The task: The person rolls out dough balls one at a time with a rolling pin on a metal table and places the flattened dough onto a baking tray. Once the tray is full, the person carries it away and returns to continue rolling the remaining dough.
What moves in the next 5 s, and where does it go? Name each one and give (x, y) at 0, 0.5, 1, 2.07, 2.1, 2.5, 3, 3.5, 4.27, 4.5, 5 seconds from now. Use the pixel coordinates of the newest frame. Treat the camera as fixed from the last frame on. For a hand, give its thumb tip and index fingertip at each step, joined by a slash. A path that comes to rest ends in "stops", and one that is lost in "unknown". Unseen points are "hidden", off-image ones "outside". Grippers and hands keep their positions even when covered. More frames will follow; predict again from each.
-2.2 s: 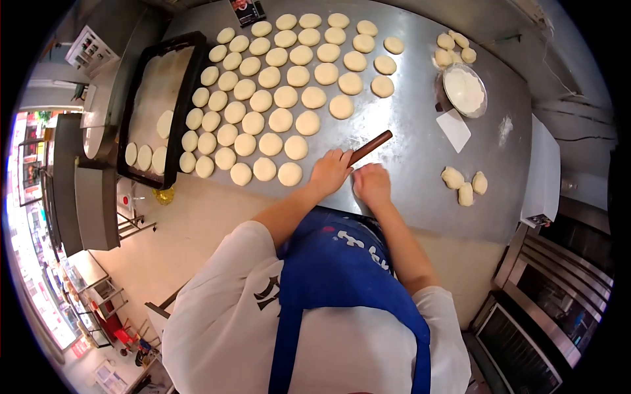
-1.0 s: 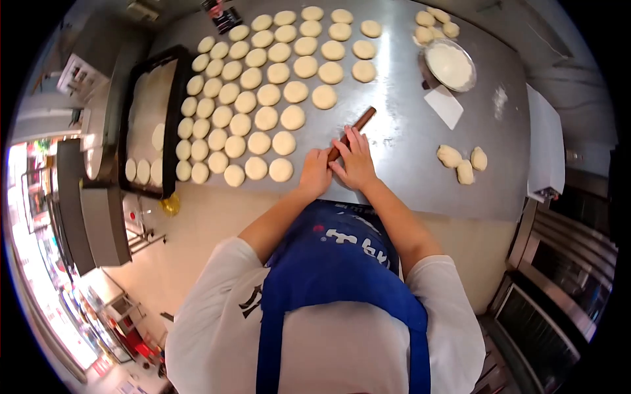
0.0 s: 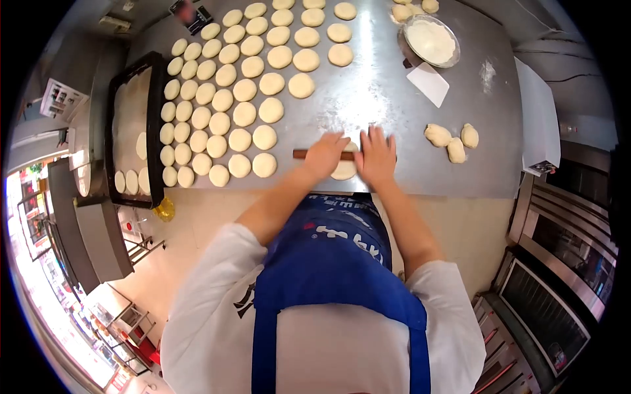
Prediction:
wooden rolling pin: (344, 156) (343, 190) (340, 156) (339, 177) (339, 177) (338, 174) (352, 164) (339, 155) (330, 147) (329, 123) (323, 123)
round dough piece: (344, 164) (341, 151) (337, 148) (342, 153) (341, 155) (185, 113) (153, 109) (142, 111) stops
round dough piece: (301, 86) (301, 86) (301, 86) (301, 86) (301, 86) (301, 86) (301, 86) (301, 86) (314, 114) (336, 154) hidden
left hand: (342, 147)/(342, 131) (335, 152)/(319, 135) (327, 156)/(318, 127) (345, 149)/(343, 139) (346, 151)/(343, 141) (164, 116)/(170, 110) (137, 106)/(147, 101) (209, 116)/(200, 99) (323, 166)/(321, 149) (321, 151)/(315, 133) (314, 150)/(310, 131)
right hand: (357, 153)/(365, 133) (365, 189)/(365, 180) (355, 161)/(366, 140) (358, 179)/(359, 166) (358, 179)/(359, 167) (359, 177)/(360, 167) (360, 187)/(367, 175) (354, 171)/(358, 157) (313, 116)/(316, 101) (333, 144)/(334, 140) (316, 151)/(323, 137)

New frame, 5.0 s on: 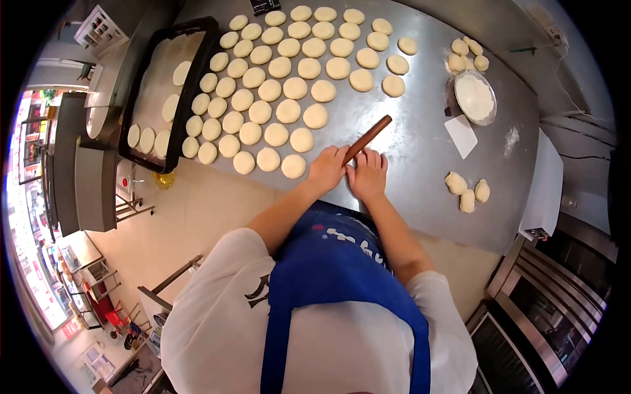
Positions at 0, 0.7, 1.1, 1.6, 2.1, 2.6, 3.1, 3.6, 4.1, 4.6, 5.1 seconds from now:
wooden rolling pin: (361, 144) (364, 145) (374, 159) (374, 157) (367, 201) (364, 170) (362, 167) (357, 195) (343, 181) (347, 199) (345, 198)
round dough piece: hidden hidden (369, 172) (368, 173) (375, 186) (360, 167) (362, 166) (359, 167) (246, 99) (195, 41) (194, 35)
left hand: (345, 166)/(347, 147) (346, 167)/(348, 147) (365, 155)/(365, 125) (365, 147)/(369, 128) (373, 186)/(370, 182) (354, 167)/(351, 139) (350, 169)/(352, 140) (358, 159)/(358, 152) (229, 92)/(241, 90) (182, 37)/(197, 32) (208, 35)/(199, 27)
right hand: (347, 168)/(356, 157) (349, 159)/(361, 139) (391, 150)/(401, 146) (390, 153)/(402, 137) (382, 209)/(384, 199) (376, 185)/(381, 172) (374, 175)/(387, 154) (380, 201)/(381, 191) (369, 187)/(366, 175) (368, 208)/(366, 198) (368, 204)/(368, 196)

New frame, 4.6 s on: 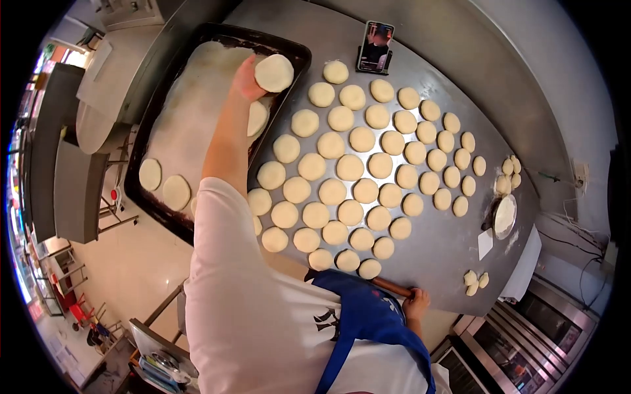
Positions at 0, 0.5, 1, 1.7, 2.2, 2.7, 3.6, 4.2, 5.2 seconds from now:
wooden rolling pin: (394, 288) (394, 287) (410, 288) (425, 242) (422, 244) (423, 249) (427, 266) (403, 298) (420, 271)
round dough piece: (460, 206) (460, 206) (460, 206) (419, 276) hidden hidden (424, 278) (420, 277) (423, 272)
left hand: (253, 55)/(274, 56) (299, 76)/(290, 57) (397, 290)/(411, 277) (409, 259)/(416, 245) (406, 261)/(413, 246) (407, 268)/(415, 255) (424, 259)/(433, 244) (420, 274)/(414, 260) (414, 268)/(422, 247)
right hand: (410, 297)/(412, 290) (411, 295)/(414, 288) (459, 218)/(463, 215) (419, 269)/(420, 267) (412, 267)/(423, 254) (414, 267)/(429, 253) (442, 262)/(452, 252) (419, 300)/(422, 295) (429, 273)/(443, 262)

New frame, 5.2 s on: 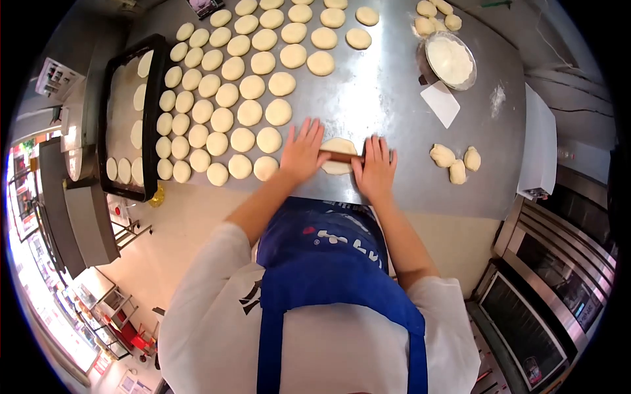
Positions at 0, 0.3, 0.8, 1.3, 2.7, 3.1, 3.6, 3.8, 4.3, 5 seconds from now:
wooden rolling pin: (340, 157) (339, 159) (339, 154) (336, 188) (324, 162) (324, 168) (318, 164) stops
round dough piece: (338, 156) (339, 152) (341, 155) (317, 170) (123, 138) stops
small dark object: (422, 80) (422, 80) (422, 80) (422, 80) (422, 80) (423, 81) (421, 80) (396, 82) (308, 195) hidden
left hand: (328, 154)/(321, 124) (323, 167)/(319, 136) (335, 140)/(337, 131) (301, 163)/(297, 160) (237, 158)/(234, 139) (339, 184)/(345, 165) (354, 173)/(349, 160) (342, 171)/(340, 159) (304, 195)/(315, 183) (181, 211)/(192, 198)
right hand: (357, 157)/(370, 137) (354, 169)/(365, 148) (353, 155)/(359, 136) (361, 189)/(363, 179) (351, 159)/(361, 148) (424, 83)/(432, 84) (414, 81)/(422, 78) (392, 91)/(393, 85) (312, 203)/(308, 194) (181, 215)/(180, 212)

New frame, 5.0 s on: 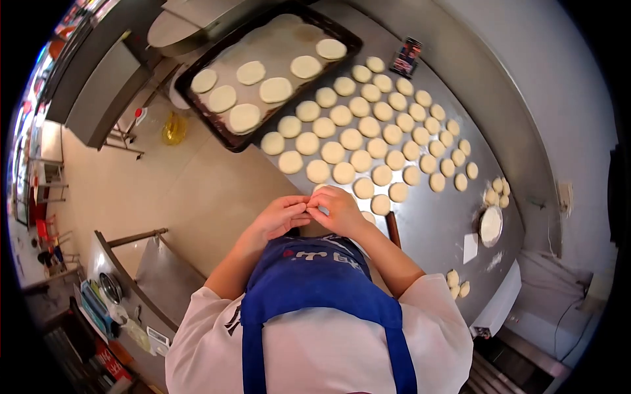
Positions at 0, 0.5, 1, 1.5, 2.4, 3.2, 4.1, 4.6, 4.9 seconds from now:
wooden rolling pin: (392, 231) (392, 231) (392, 231) (395, 249) (409, 221) (408, 214) (413, 236) (412, 234) (401, 260)
round dough piece: (412, 175) (412, 175) (412, 175) (412, 175) (397, 247) hidden (396, 243) stops
left hand: (303, 204)/(313, 200) (240, 211)/(248, 207) (336, 200)/(346, 206) (390, 245)/(402, 239) (396, 237)/(402, 218) (388, 235)/(393, 218) (408, 227)/(414, 204) (410, 228)/(417, 218) (407, 249)/(407, 241)
right hand: (312, 211)/(313, 208) (243, 123)/(246, 121) (337, 214)/(341, 205) (460, 243)/(462, 244) (412, 239)/(412, 236) (397, 231)/(408, 222) (427, 228)/(435, 224) (426, 231)/(437, 221) (407, 270)/(414, 262)

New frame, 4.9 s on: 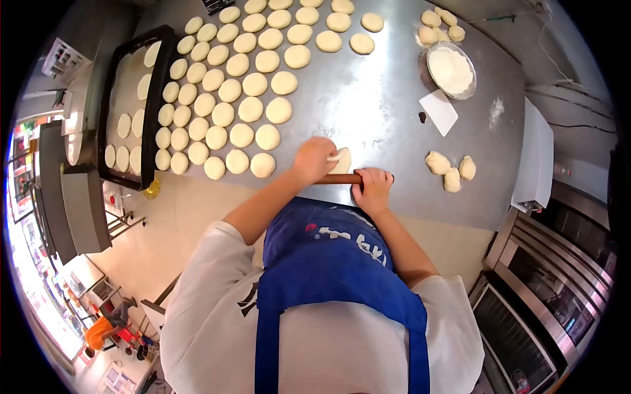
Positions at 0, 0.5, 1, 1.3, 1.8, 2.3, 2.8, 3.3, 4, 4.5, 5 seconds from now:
wooden rolling pin: (340, 178) (351, 156) (347, 135) (348, 144) (344, 182) (338, 172) (352, 180) (337, 181) (314, 164) (345, 157) (322, 152)
round dough piece: (339, 161) (345, 150) (343, 151) (347, 151) (348, 153) (177, 140) (113, 125) stops
round dough piece: (362, 43) (362, 43) (362, 43) (362, 43) (362, 43) (362, 43) (362, 43) (362, 43) (362, 43) (358, 43) (333, 83)
left hand: (336, 163)/(329, 154) (335, 152)/(322, 123) (335, 134)/(327, 103) (335, 151)/(334, 123) (349, 156)/(348, 145) (161, 136)/(175, 126) (102, 130)/(109, 119) (114, 118)/(103, 122) (305, 181)/(313, 156) (325, 181)/(328, 161) (311, 177)/(311, 157)
right hand: (355, 185)/(357, 171) (363, 167)/(366, 155) (360, 134)/(374, 113) (364, 147)/(377, 126) (366, 188)/(371, 174) (364, 190)/(369, 180) (362, 211)/(370, 208) (350, 210)/(360, 204) (355, 171)/(353, 156) (356, 43)/(367, 41) (337, 84)/(348, 76)

